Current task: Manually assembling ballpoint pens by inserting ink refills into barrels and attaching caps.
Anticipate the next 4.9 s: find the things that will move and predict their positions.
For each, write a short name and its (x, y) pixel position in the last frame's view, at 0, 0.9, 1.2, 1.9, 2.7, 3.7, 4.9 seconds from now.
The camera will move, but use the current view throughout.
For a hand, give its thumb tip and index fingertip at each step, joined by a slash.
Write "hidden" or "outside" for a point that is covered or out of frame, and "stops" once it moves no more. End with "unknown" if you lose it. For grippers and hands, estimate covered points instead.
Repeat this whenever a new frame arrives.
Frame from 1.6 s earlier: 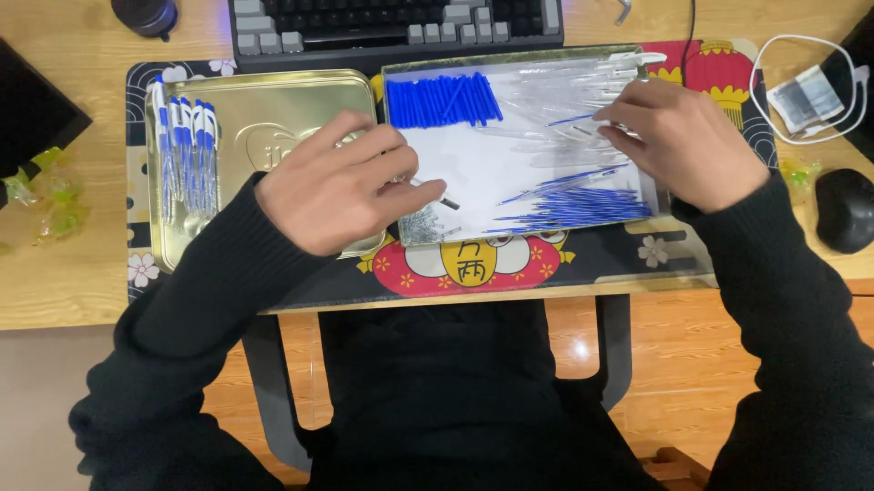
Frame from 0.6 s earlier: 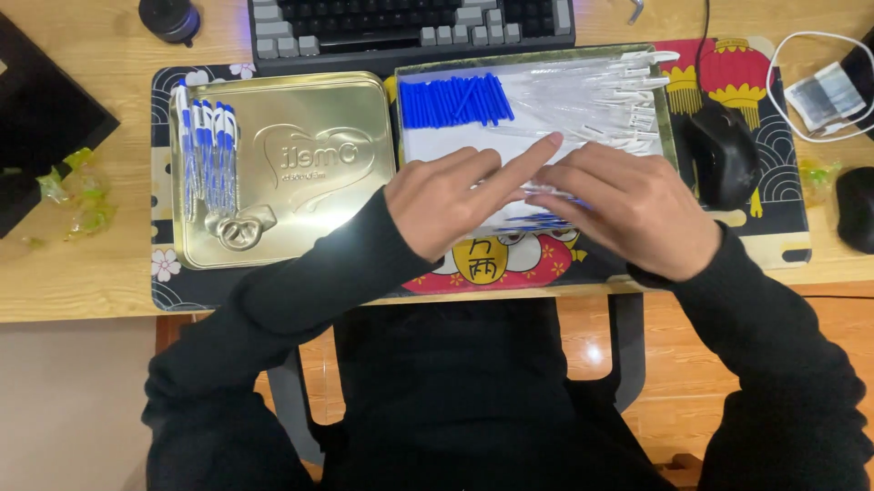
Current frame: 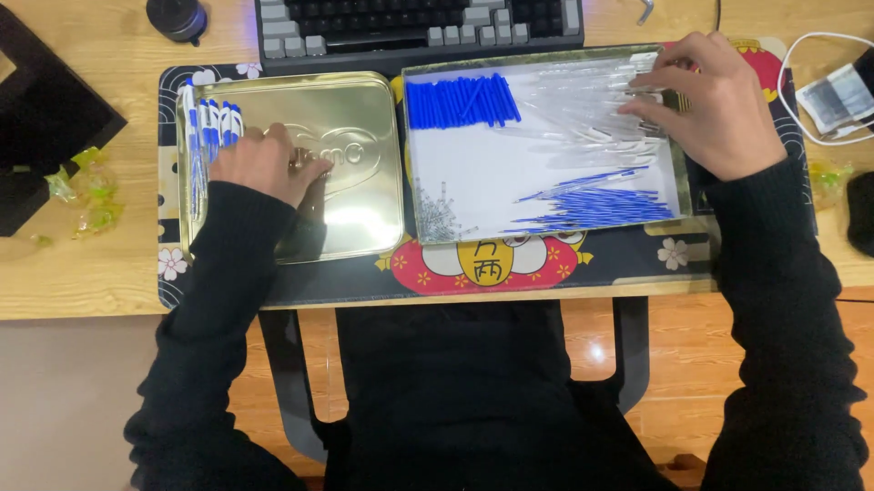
clear pen with white clip: hidden (269, 105) (433, 94) (433, 104) (429, 107) (439, 123) (450, 133)
blue pen plunger: hidden (274, 54) (450, 43) (448, 59) (444, 63) (466, 81) hidden
left hand: (330, 155)/(287, 163) (270, 114)/(280, 117) (420, 116)/(432, 106) (417, 126)/(443, 131) (424, 129)/(442, 120) (424, 130)/(460, 123) (437, 145)/(464, 122)
right hand: (629, 107)/(642, 81) (463, 148)/(470, 147) (429, 188)/(427, 170) (444, 197)/(476, 192) (432, 187)/(461, 201) (447, 182)/(474, 199) (515, 92)/(520, 159)

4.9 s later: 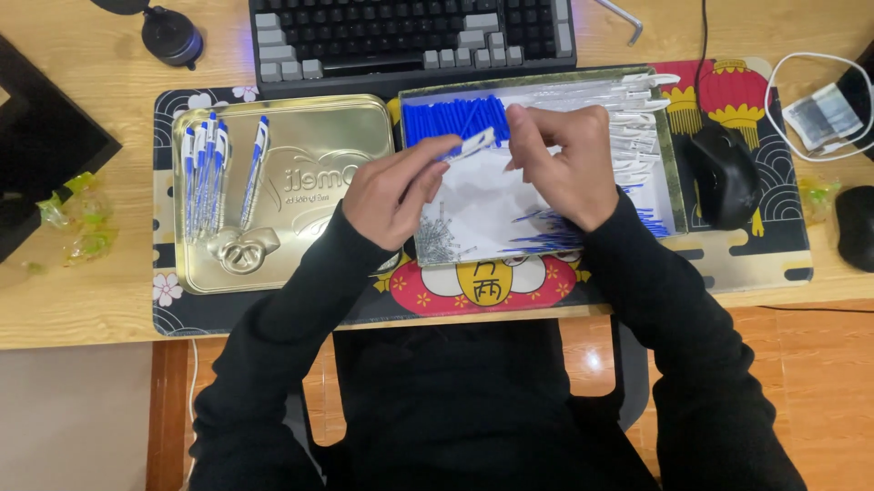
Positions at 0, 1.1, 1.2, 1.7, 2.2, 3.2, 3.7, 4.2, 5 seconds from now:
clear pen with white clip: (448, 154) (388, 131) (391, 132) (404, 142) (418, 160) (403, 171) (400, 172) (436, 179) hidden
thin blue ink refill: hidden hidden hidden hidden hidden (501, 200) (527, 194) (587, 205) hidden
left hand: (434, 166)/(461, 144) (377, 141)/(404, 123) (380, 144)/(405, 123) (404, 148)/(417, 128) (430, 163)/(434, 150) (405, 162)/(427, 171) (411, 178)/(421, 174) (427, 174)/(449, 167) (451, 165)/(451, 107)
right hand: (512, 115)/(518, 179) (524, 83)/(529, 98) (500, 104)/(514, 104) (484, 138)/(492, 111) (466, 198)/(447, 168) (563, 214)/(542, 207) (598, 202)/(576, 192) (640, 231)/(615, 196) (618, 140)/(612, 123)

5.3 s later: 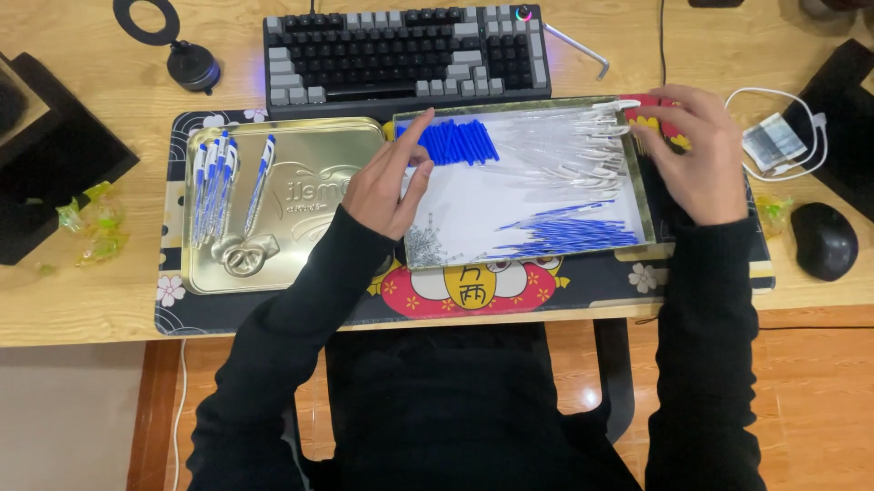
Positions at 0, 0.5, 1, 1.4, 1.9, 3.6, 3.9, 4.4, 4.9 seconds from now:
black wired mouse: (673, 175) (684, 180) (698, 172) (711, 170) (717, 168) (687, 189) stops
clear pen with white clip: hidden hidden hidden hidden hidden hidden hidden (252, 164) (422, 125)
blue pen plunger: hidden hidden hidden hidden hidden hidden hidden (257, 133) (446, 85)
left hand: (428, 166)/(427, 116) (427, 165)/(434, 122) (424, 169)/(435, 129) (423, 170)/(434, 126) (425, 171)/(433, 127) (301, 214)/(330, 208) (271, 185)/(239, 174) (260, 177)/(250, 165) (404, 131)/(432, 108)
right hand: (641, 128)/(645, 113) (670, 182)/(708, 130) (687, 174)/(705, 143) (701, 173)/(721, 145) (706, 172)/(728, 145) (498, 144)/(489, 137) (501, 151)/(489, 147) (495, 158)/(486, 155) (455, 194)/(441, 196)

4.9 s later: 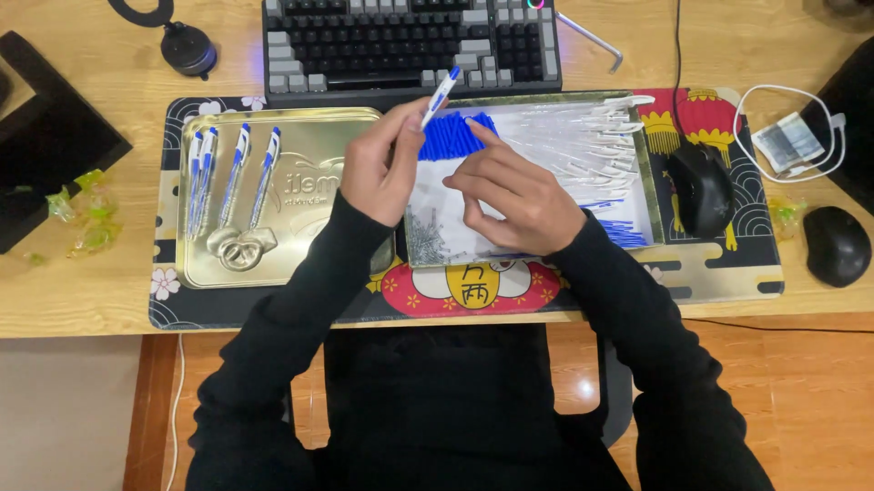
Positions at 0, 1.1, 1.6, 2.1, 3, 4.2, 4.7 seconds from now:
clear pen with white clip: (429, 115) (443, 138) (447, 138) (449, 146) (469, 154) (408, 135) (419, 144)
blue pen plunger: (455, 72) (467, 105) (468, 109) (480, 113) (498, 129) (526, 90) hidden
left hand: (409, 121)/(440, 97) (440, 155)/(451, 115) (441, 161)/(448, 110) (450, 161)/(464, 118) (459, 169)/(485, 141) (414, 146)/(422, 123) (415, 148)/(437, 136)
right hand: (462, 189)/(446, 191) (445, 207)/(447, 217) (448, 201)/(448, 221) (504, 130)/(494, 142) (500, 125)/(480, 134) (540, 103)/(529, 83) (487, 148)/(474, 130)

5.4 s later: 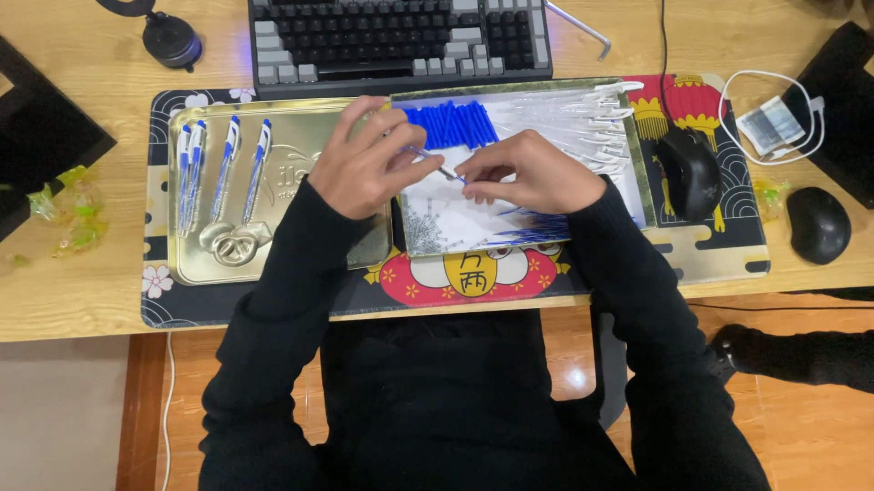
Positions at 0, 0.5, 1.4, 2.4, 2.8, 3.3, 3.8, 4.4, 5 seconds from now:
clear pen with white clip: (425, 160) (380, 177) (504, 152) (507, 184) (477, 206) (524, 169) hidden hidden hidden
thin blue ink refill: (463, 179) (474, 204) (581, 327) stops
left hand: (422, 144)/(433, 161) (365, 154)/(394, 174) (470, 153)/(499, 147) (500, 193)/(508, 190) (460, 206)/(472, 206) (505, 176)/(508, 173) (554, 174)/(540, 161) (524, 196)/(535, 181) (554, 134)/(551, 109)
right hand: (469, 190)/(453, 179) (508, 217)/(488, 201) (556, 185)/(550, 145) (722, 262)/(696, 289) (725, 220)/(695, 251) (536, 184)/(530, 152) (623, 89)/(624, 82) (611, 84)/(611, 74) (596, 145)/(598, 114)

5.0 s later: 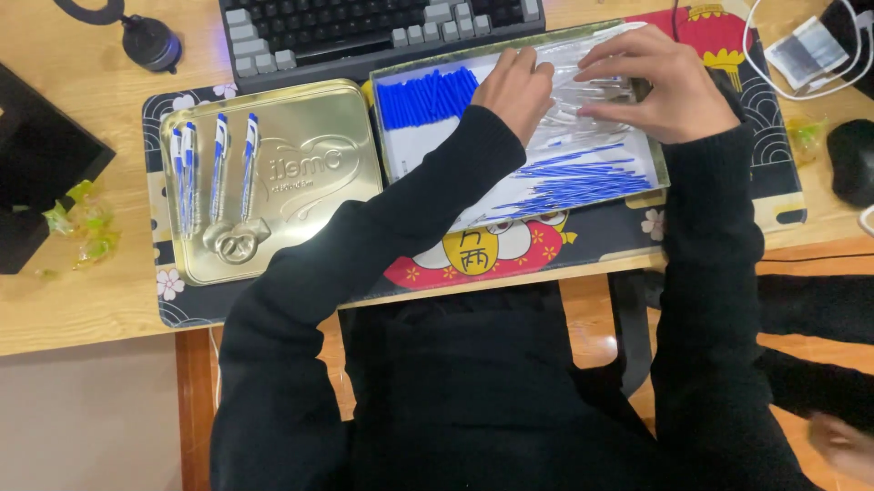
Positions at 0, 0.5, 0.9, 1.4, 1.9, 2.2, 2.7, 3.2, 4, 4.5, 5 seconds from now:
clear pen with white clip: (249, 165) (249, 165) (249, 165) (249, 134) (245, 112) (358, 93) (483, 72) (488, 69) (490, 93) (478, 102) (431, 78)
blue pen plunger: hidden hidden hidden (250, 119) (246, 73) (381, 40) (517, 20) (522, 21) (541, 61) (548, 70) (533, 53)
left hand: (546, 100)/(541, 73) (482, 163)/(482, 147) (521, 145)/(535, 114) (304, 144)/(264, 157) (248, 132)/(238, 140) (356, 113)/(348, 111) (468, 96)/(478, 80) (472, 92)/(483, 59) (479, 118)/(485, 81) (463, 116)/(476, 99) (417, 76)/(442, 99)
right hand: (587, 110)/(586, 75) (581, 80)/(578, 72) (574, 77)/(571, 71) (552, 85)/(545, 80) (565, 151)/(574, 152) (528, 95)/(523, 92) (508, 168)/(496, 148) (507, 157)/(515, 153) (550, 61)/(526, 95) (574, 57)/(541, 74) (564, 61)/(550, 61)

